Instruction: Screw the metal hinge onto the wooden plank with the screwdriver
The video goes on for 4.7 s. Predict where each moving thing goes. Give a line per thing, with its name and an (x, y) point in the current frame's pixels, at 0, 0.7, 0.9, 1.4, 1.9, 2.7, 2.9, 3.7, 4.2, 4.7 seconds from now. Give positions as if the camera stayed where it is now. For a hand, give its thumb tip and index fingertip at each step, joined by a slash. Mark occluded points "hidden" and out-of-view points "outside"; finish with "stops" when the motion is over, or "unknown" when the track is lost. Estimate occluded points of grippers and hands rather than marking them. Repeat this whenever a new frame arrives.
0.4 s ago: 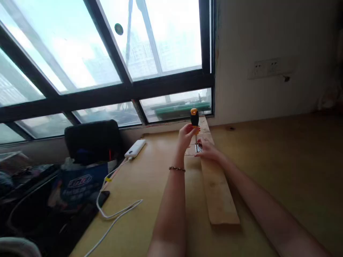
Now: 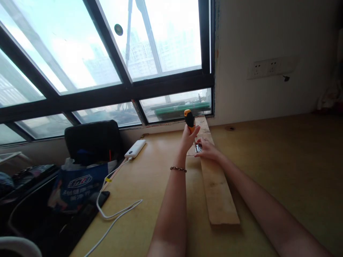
black and yellow screwdriver: (191, 126) (192, 125) (191, 124) (187, 129) (187, 129) (180, 130) (177, 129) (185, 131) (179, 129) (184, 130)
left hand: (199, 127)/(194, 126) (197, 129)/(194, 127) (195, 126)/(194, 126) (196, 127)/(192, 131) (195, 128)/(191, 126) (185, 130)/(183, 128) (181, 129)/(179, 127) (190, 132)/(190, 130) (184, 130)/(184, 128) (188, 132)/(189, 130)

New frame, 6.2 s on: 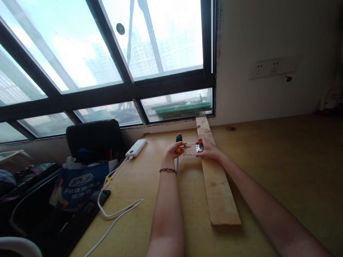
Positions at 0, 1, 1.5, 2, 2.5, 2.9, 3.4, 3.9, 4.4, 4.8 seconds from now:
black and yellow screwdriver: (178, 149) (179, 132) (179, 130) (182, 130) (184, 130) (188, 129) (188, 129) (194, 127) (193, 126) (187, 127)
left hand: (185, 145)/(185, 143) (183, 122)/(180, 126) (184, 122)/(180, 125) (187, 123)/(183, 125) (191, 124)/(187, 126) (196, 125)/(192, 129) (199, 128)/(193, 126) (203, 132)/(200, 127) (198, 128)/(195, 123) (190, 128)/(189, 122)

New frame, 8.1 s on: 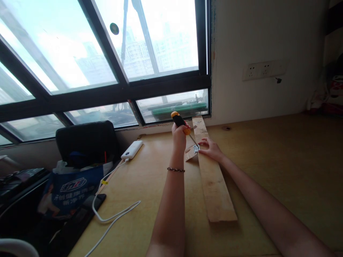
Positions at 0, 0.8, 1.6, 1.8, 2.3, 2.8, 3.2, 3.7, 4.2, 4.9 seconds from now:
black and yellow screwdriver: (183, 126) (184, 126) (186, 129) (185, 129) (186, 128) (188, 126) (188, 128) (192, 129) stops
left hand: (187, 128)/(185, 124) (187, 128)/(186, 123) (195, 124)/(187, 124) (194, 124)/(186, 124) (194, 126)/(184, 128) (196, 127)/(189, 122) (196, 125)/(190, 124) (202, 130)/(194, 128) (198, 128)/(194, 124) (203, 130)/(197, 130)

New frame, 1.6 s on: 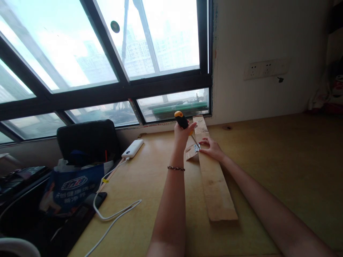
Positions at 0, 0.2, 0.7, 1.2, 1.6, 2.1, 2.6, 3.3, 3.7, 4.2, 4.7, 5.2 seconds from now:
black and yellow screwdriver: (186, 128) (186, 128) (187, 128) (189, 125) (189, 127) (193, 129) (194, 127) (193, 128) (194, 128) (197, 128) (195, 128) (188, 127)
left hand: (195, 123)/(188, 123) (195, 124)/(187, 123) (194, 125)/(185, 128) (197, 126)/(190, 121) (197, 124)/(191, 123) (203, 129)/(195, 127) (199, 127)/(195, 123) (204, 129)/(197, 129) (204, 130)/(200, 130) (203, 132)/(199, 125) (197, 133)/(201, 126) (190, 130)/(190, 124)

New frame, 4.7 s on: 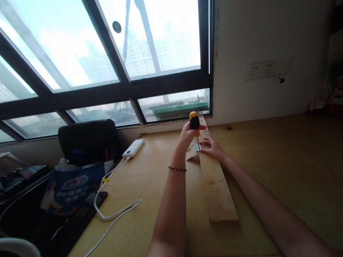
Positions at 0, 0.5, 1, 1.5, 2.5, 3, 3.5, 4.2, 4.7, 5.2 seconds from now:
black and yellow screwdriver: (196, 128) (189, 126) (190, 128) stops
left hand: (198, 133)/(202, 126) (191, 130)/(191, 123) (192, 131)/(192, 125) (202, 125)/(196, 125) (196, 123)/(192, 124) (199, 124)/(193, 125) (196, 123)/(191, 124) (202, 127)/(195, 127) (197, 126)/(192, 123) (193, 131)/(196, 126)

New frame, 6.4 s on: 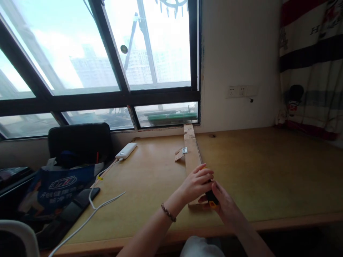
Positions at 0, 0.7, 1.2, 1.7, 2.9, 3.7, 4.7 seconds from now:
black and yellow screwdriver: (207, 187) (228, 164) (230, 168) (229, 168) (233, 171) stops
left hand: (211, 186)/(220, 190) (184, 167)/(182, 164) (185, 169)/(187, 170) (185, 169)/(187, 170) (183, 166)/(185, 166) (179, 157)/(182, 155) (179, 154)/(179, 152)
right hand: (213, 183)/(205, 181) (228, 169)/(230, 165) (231, 174)/(232, 172) (231, 173)/(233, 170) (212, 165)/(210, 163) (196, 159)/(197, 156) (196, 160)/(197, 157)

